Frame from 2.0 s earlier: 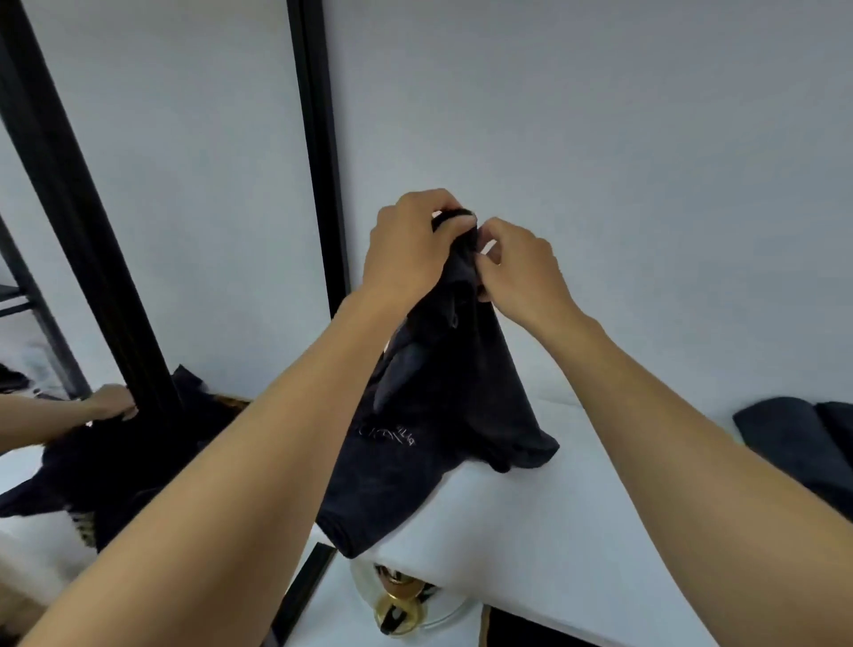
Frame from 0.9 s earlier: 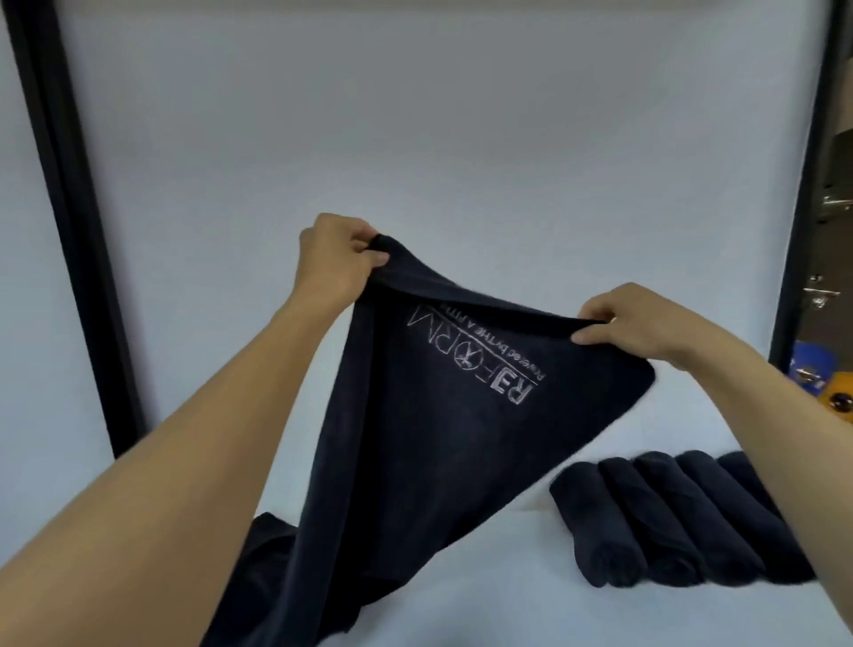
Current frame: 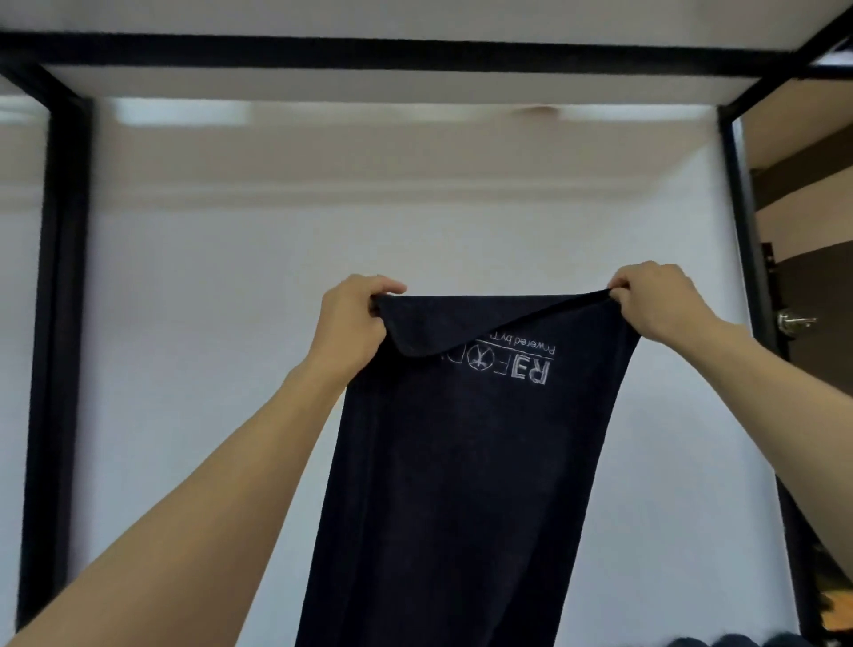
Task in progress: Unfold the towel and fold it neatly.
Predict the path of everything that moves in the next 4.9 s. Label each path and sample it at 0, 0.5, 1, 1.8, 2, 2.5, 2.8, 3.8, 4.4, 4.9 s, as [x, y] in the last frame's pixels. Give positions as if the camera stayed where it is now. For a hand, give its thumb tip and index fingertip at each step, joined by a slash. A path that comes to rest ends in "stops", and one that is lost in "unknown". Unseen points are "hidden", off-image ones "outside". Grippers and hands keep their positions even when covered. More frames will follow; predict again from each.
navy towel with white logo: [460, 474] [498, 406] [459, 409] outside outside outside outside outside outside outside
left hand: [370, 320]/[404, 289] [385, 248]/[366, 251] [330, 178]/[310, 195] outside outside outside outside outside [250, 609]/[264, 613] outside
right hand: [625, 287]/[613, 294] [598, 250]/[591, 258] [625, 207]/[623, 193] outside outside outside outside outside [553, 554]/[549, 548] outside

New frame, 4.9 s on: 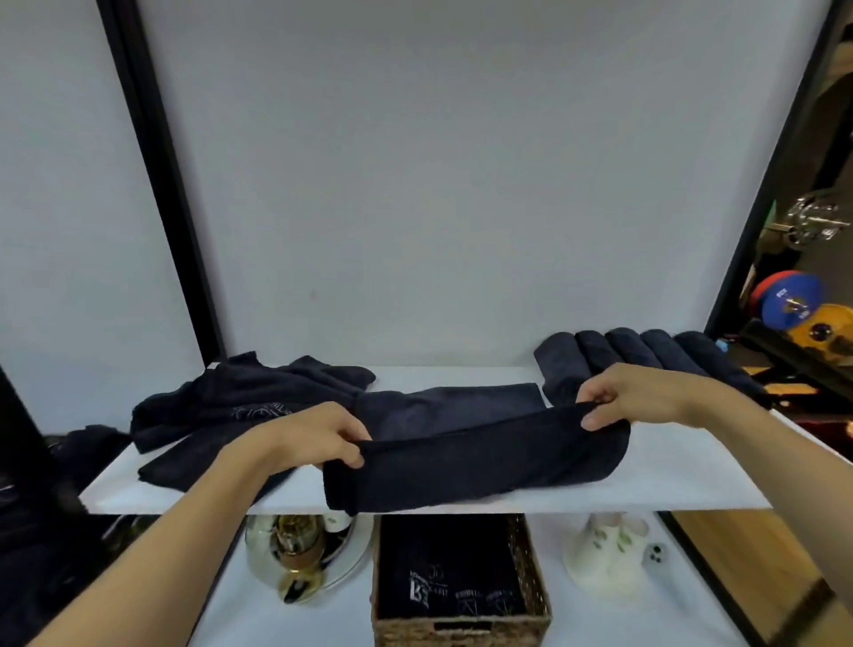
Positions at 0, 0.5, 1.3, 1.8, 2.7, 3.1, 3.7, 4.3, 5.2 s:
navy towel with white logo: [469, 451] [478, 304] [474, 266] [475, 451] [461, 432] [460, 425] [448, 418] [464, 429] [470, 426]
left hand: [359, 464]/[359, 468] [352, 195]/[354, 193] [339, 203]/[350, 196] [352, 429]/[346, 431] [427, 408]/[411, 391] [405, 472]/[399, 457] [486, 515]/[484, 495] [423, 523]/[436, 475] [436, 455]/[427, 449]
right hand: [583, 426]/[594, 430] [610, 178]/[601, 178] [616, 215]/[596, 201] [584, 412]/[561, 409] [494, 402]/[497, 387] [513, 473]/[502, 454] [528, 393]/[515, 389] [515, 499]/[497, 490] [525, 502]/[526, 472]

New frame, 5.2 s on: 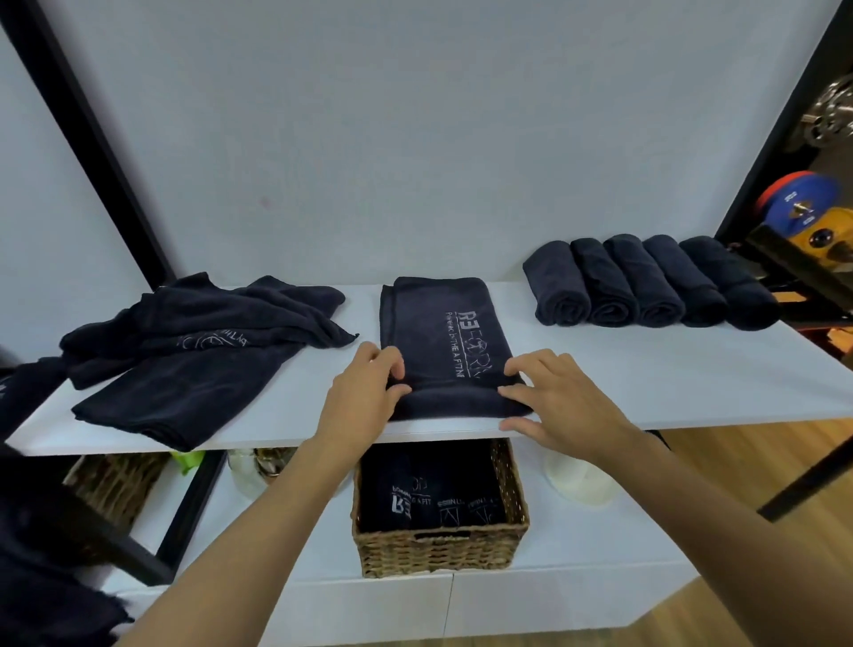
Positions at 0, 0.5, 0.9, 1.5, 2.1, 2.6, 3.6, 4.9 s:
navy towel with white logo: [446, 350] [479, 342] [487, 329] [460, 290] [446, 270] [447, 256] [436, 231] [517, 260]
left hand: [408, 382]/[398, 376] [411, 369]/[414, 357] [409, 349]/[403, 353] [411, 337]/[399, 349] [433, 320]/[424, 314] [433, 310]/[430, 294] [438, 274]/[440, 272] [514, 272]/[522, 274]
right hand: [505, 427]/[508, 396] [505, 362]/[498, 358] [495, 382]/[490, 358] [480, 351]/[470, 332] [472, 306]/[457, 305] [460, 302]/[450, 296] [442, 287]/[452, 269] [525, 264]/[527, 267]

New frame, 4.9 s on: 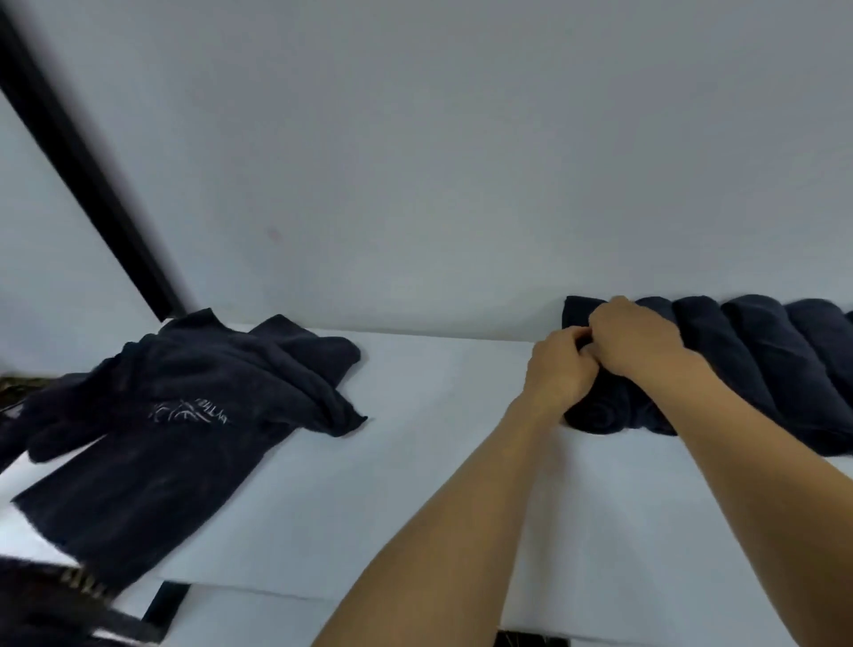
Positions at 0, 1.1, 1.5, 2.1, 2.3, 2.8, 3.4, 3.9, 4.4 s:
navy towel with white logo: [597, 387] [564, 369] stops
navy towel with white logo: [207, 380] [254, 267] [313, 241] [409, 215] [407, 222] [447, 203] [439, 244] [377, 72] outside
left hand: [586, 349]/[597, 349] [252, 198]/[215, 199] [227, 69]/[221, 63] [235, 135]/[242, 116] [233, 120]/[237, 131] [271, 123]/[223, 119] outside outside unknown
right hand: [602, 334]/[604, 338] [287, 132]/[281, 143] outside outside outside outside [495, 55]/[478, 61] outside unknown

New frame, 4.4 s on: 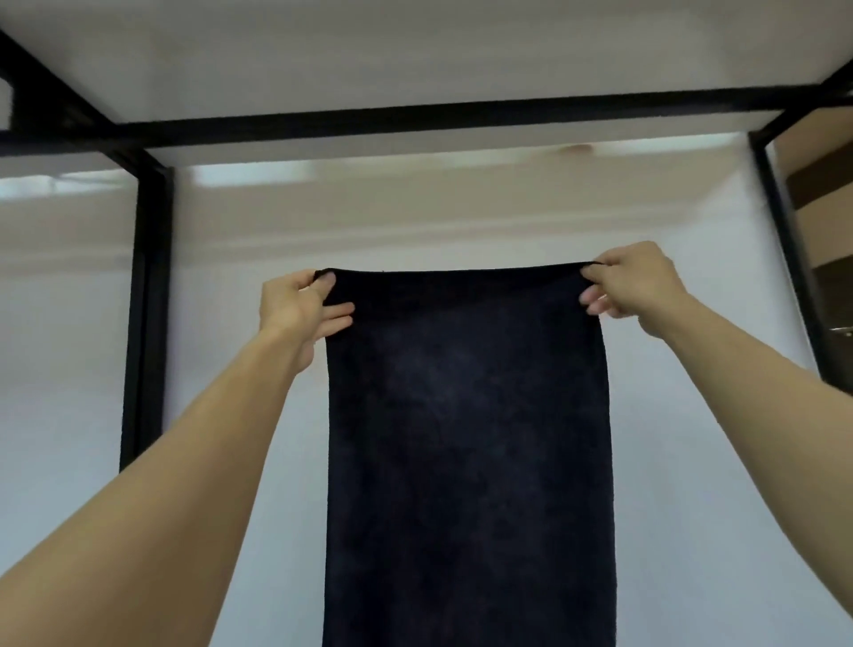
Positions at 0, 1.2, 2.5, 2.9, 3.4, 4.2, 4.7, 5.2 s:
navy towel with white logo: [469, 454] hidden outside outside outside outside outside outside
left hand: [332, 279]/[322, 279] [134, 374]/[153, 391] outside outside outside [314, 637]/outside [316, 636]/outside [305, 544]/[291, 543]
right hand: [590, 270]/[583, 276] [715, 361]/[700, 374] outside outside [605, 594]/[594, 590] [614, 569]/[603, 562] [605, 566]/[594, 560] [612, 520]/[617, 512]

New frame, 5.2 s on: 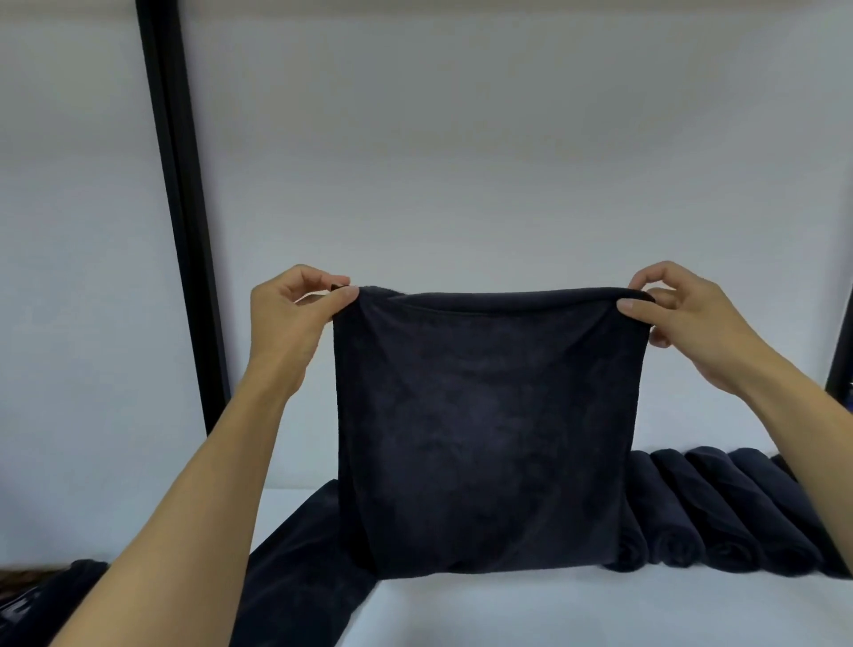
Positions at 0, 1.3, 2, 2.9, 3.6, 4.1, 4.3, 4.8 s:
navy towel with white logo: [486, 430] [483, 480] [484, 537] [462, 552] [462, 552] [393, 554] [416, 556] [480, 600]
navy towel: [296, 576] [296, 576] [296, 576] [267, 631] [188, 640] [159, 612] stops
left hand: [355, 292]/[344, 289] [351, 439]/[318, 450] [374, 471]/[367, 469] [293, 543]/[286, 540] [181, 544]/[184, 524] [318, 514]/[298, 506] [338, 499]/[332, 493] [417, 491]/[396, 505]
right hand: [623, 300]/[629, 294] [624, 443]/[615, 437] [572, 478]/[571, 480] [328, 580]/[360, 554] [278, 543]/[284, 531] [468, 531]/[492, 520] [497, 548]/[512, 547] [562, 589]/[590, 585]

